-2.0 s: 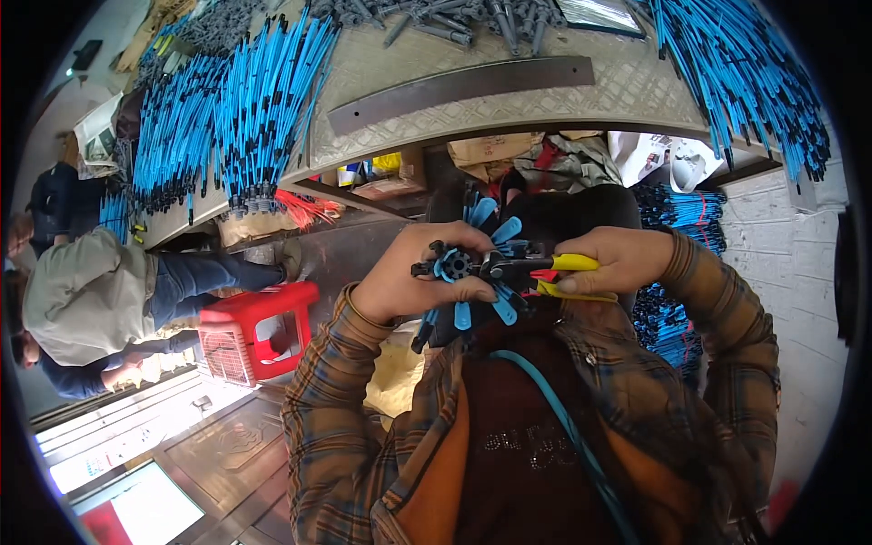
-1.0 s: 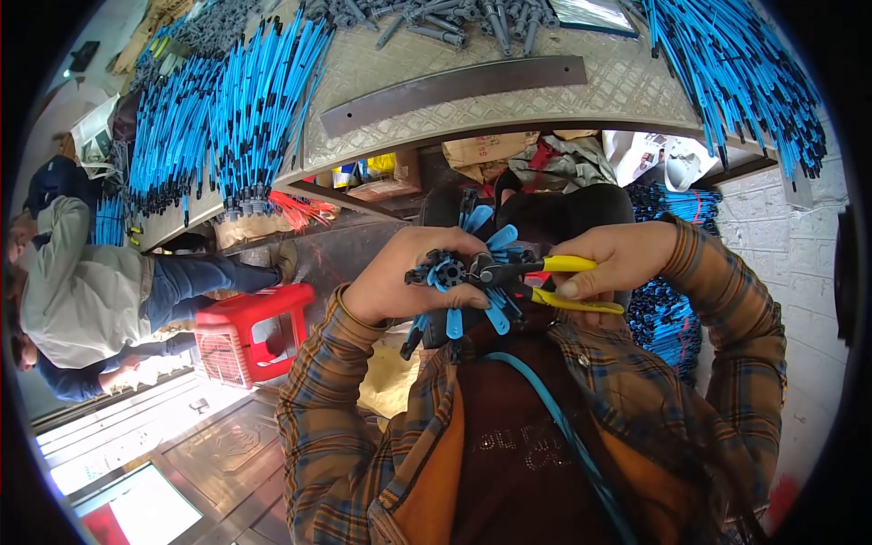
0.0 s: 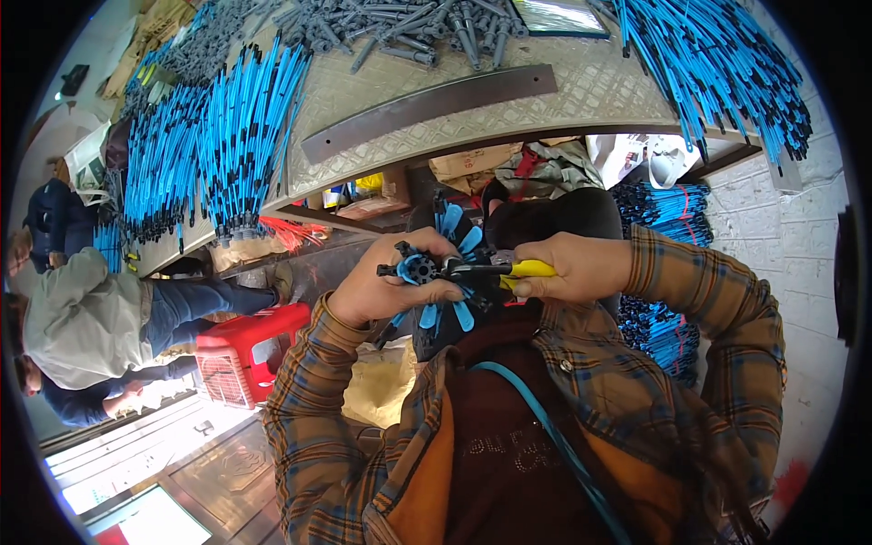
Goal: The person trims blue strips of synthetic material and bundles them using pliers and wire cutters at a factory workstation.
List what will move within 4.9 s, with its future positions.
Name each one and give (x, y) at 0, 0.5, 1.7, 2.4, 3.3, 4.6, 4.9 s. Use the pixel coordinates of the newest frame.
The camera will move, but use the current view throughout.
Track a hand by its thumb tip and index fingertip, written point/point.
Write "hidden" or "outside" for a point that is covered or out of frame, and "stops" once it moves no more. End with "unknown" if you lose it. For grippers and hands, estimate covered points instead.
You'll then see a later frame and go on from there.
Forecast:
yellow-handled cutting pliers: (504, 272) (515, 256) (616, 75) stops
assembled blue umbrella frame with gray hub: (435, 268) (442, 259) (462, 214) (517, 187) (233, 126) (244, 141) (244, 141)
bunch of loose blue ribs with black tips: hidden hidden hidden hidden hidden (658, 4) outside
left hand: (460, 300)/(454, 264) (470, 278)/(457, 250) (466, 254)/(445, 224) (279, 224)/(267, 149) (240, 214)/(220, 209) (313, 162)/(311, 146) (315, 122)/(321, 110)
right hand: (517, 294)/(521, 281) (530, 281)/(545, 253) (606, 136)/(600, 93) (495, 266)/(459, 227) (206, 149)/(246, 157) (669, 7)/(665, 16) outside/(618, 9)

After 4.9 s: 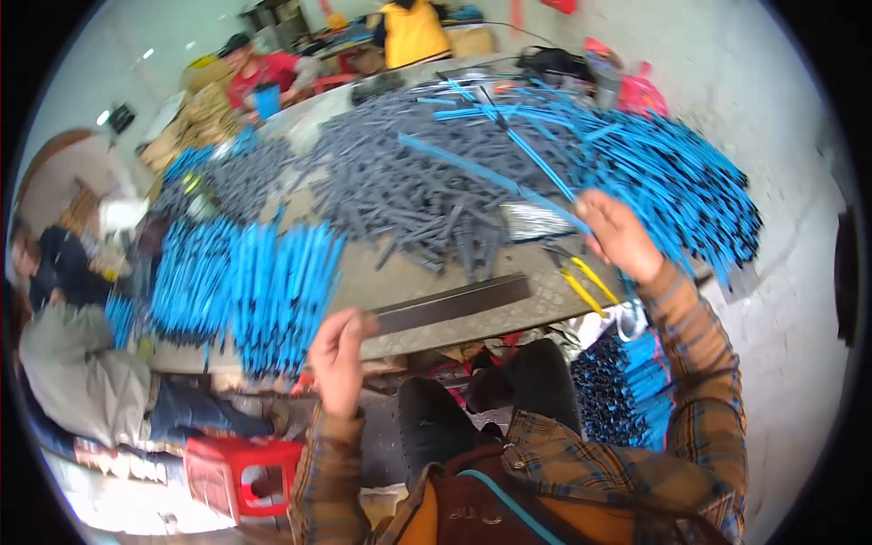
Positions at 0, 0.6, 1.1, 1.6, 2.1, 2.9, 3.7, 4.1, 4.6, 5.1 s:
bunch of loose blue ribs with black tips: (531, 170) (411, 319) (427, 325) (406, 376) (423, 399) (385, 386) (444, 340) (425, 365) (410, 390) (416, 383)
left hand: (355, 322)/(359, 311) (340, 302)/(389, 305) (361, 316)/(407, 317) (320, 377)/(357, 392) (417, 408)/(438, 410) (385, 381)/(400, 355) (458, 333)/(447, 325) (364, 362)/(409, 343) (381, 378)/(373, 369) (371, 373)/(347, 357)
right hand: (579, 207)/(582, 225) (539, 332)/(534, 334) (540, 337)/(527, 325) (558, 329)/(542, 326) (596, 151)/(602, 154) (640, 116)/(630, 124) (515, 365)/(495, 318) (511, 399)/(489, 366) (501, 435)/(478, 394) (501, 415)/(488, 400)

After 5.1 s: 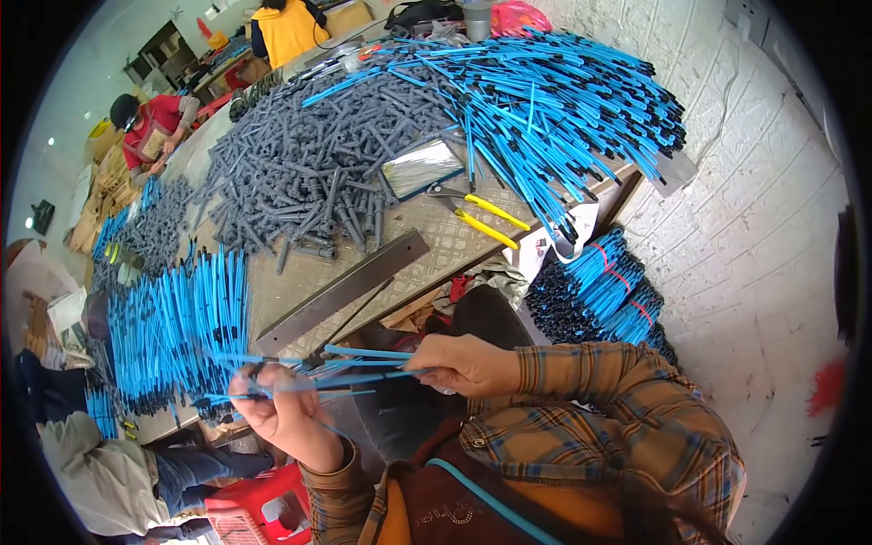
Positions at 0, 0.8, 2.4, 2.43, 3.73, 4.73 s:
bunch of loose blue ribs with black tips: (320, 373) (338, 362) (365, 389) (364, 391) (312, 326) (328, 369)
left hand: (273, 377)/(249, 368) (311, 352)/(313, 337) (363, 381)/(385, 364) (362, 380)/(384, 361) (298, 308)/(293, 322) (267, 369)/(298, 359)
right hand: (427, 380)/(405, 369) (550, 214)/(558, 178) (499, 31)/(500, 40) (507, 27)/(505, 35) (447, 315)/(425, 301) (474, 338)/(448, 323)

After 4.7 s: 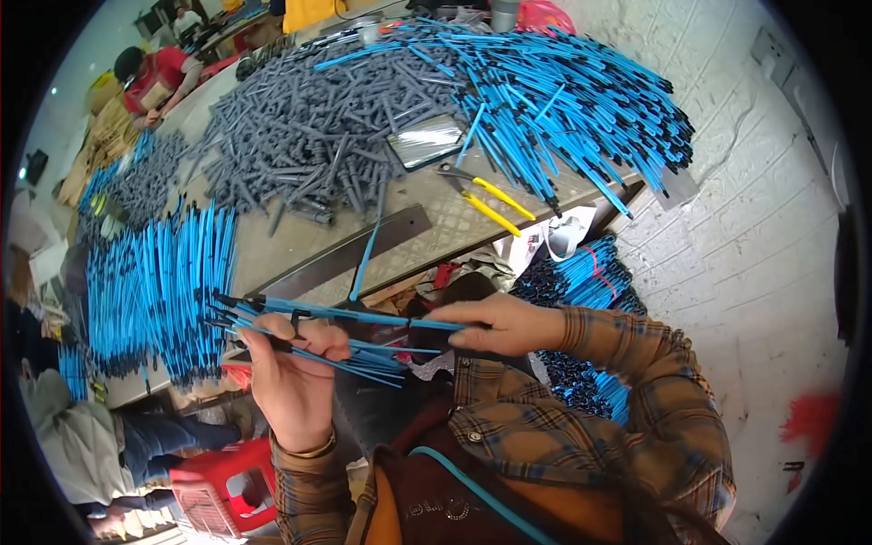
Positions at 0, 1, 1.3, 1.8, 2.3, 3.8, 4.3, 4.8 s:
bunch of loose blue ribs with black tips: (316, 338) (354, 326) (373, 290) (354, 301) (362, 340) (348, 344) (342, 334) (362, 334)
left hand: (251, 334)/(286, 324) (346, 316)/(365, 287) (364, 266)/(369, 247) (318, 268)/(325, 266) (361, 335)/(376, 327) (361, 349)/(370, 314) (360, 335)/(369, 303) (377, 326)/(388, 297)
right hand: (468, 320)/(444, 301) (621, 159)/(627, 154) (527, 252)/(516, 253) (454, 353)/(443, 309) (493, 107)/(505, 105) (531, 130)/(538, 127) (575, 74)/(579, 68) (543, 122)/(543, 109)

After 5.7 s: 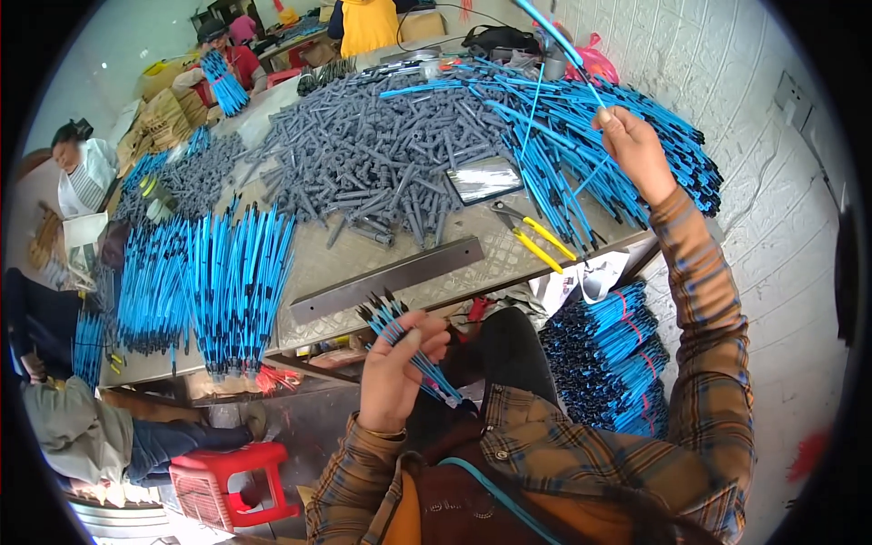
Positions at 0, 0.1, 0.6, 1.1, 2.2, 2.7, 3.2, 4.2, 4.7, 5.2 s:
bunch of loose blue ribs with black tips: (409, 347) (398, 345) (392, 319) (406, 335) (405, 352) (348, 350) (376, 329) (386, 333) (406, 364) (402, 368)
left hand: (410, 336)/(418, 317) (396, 328)/(404, 311) (375, 296)/(370, 282) (401, 310)/(409, 303) (424, 339)/(438, 318) (337, 328)/(345, 311) (318, 318)/(351, 292) (359, 332)/(366, 329) (422, 357)/(433, 340) (414, 366)/(429, 346)
right hand: (599, 116)/(594, 132) (592, 127)/(583, 148) (478, 346)/(466, 314) (585, 229)/(578, 216) unknown

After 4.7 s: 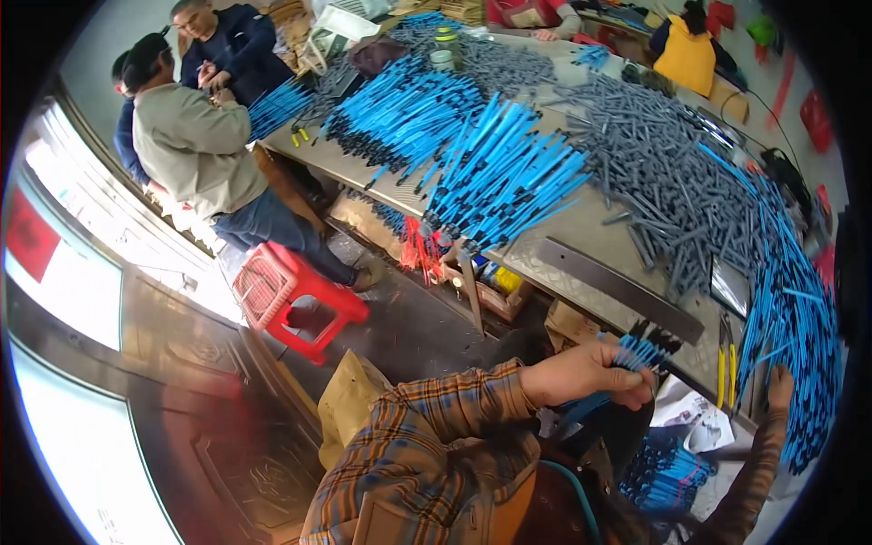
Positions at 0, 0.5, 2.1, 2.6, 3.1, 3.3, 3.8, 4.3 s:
bunch of loose blue ribs with black tips: (616, 373) (599, 370) (607, 353) (600, 352) (591, 339) (597, 306) (605, 316) (622, 328)
left hand: (636, 380)/(647, 375) (613, 378)/(629, 373) (624, 361)/(637, 350) (618, 359)/(630, 350) (604, 331)/(616, 318) (602, 301)/(613, 286) (619, 305)/(621, 287) (629, 307)/(640, 289)
right hand: (776, 367)/(777, 370) (772, 357)/(771, 363) (789, 352)/(788, 355) (794, 361)/(797, 353) (782, 340)/(787, 324) (729, 357)/(734, 336) (646, 394)/(649, 378) (626, 395)/(630, 381)

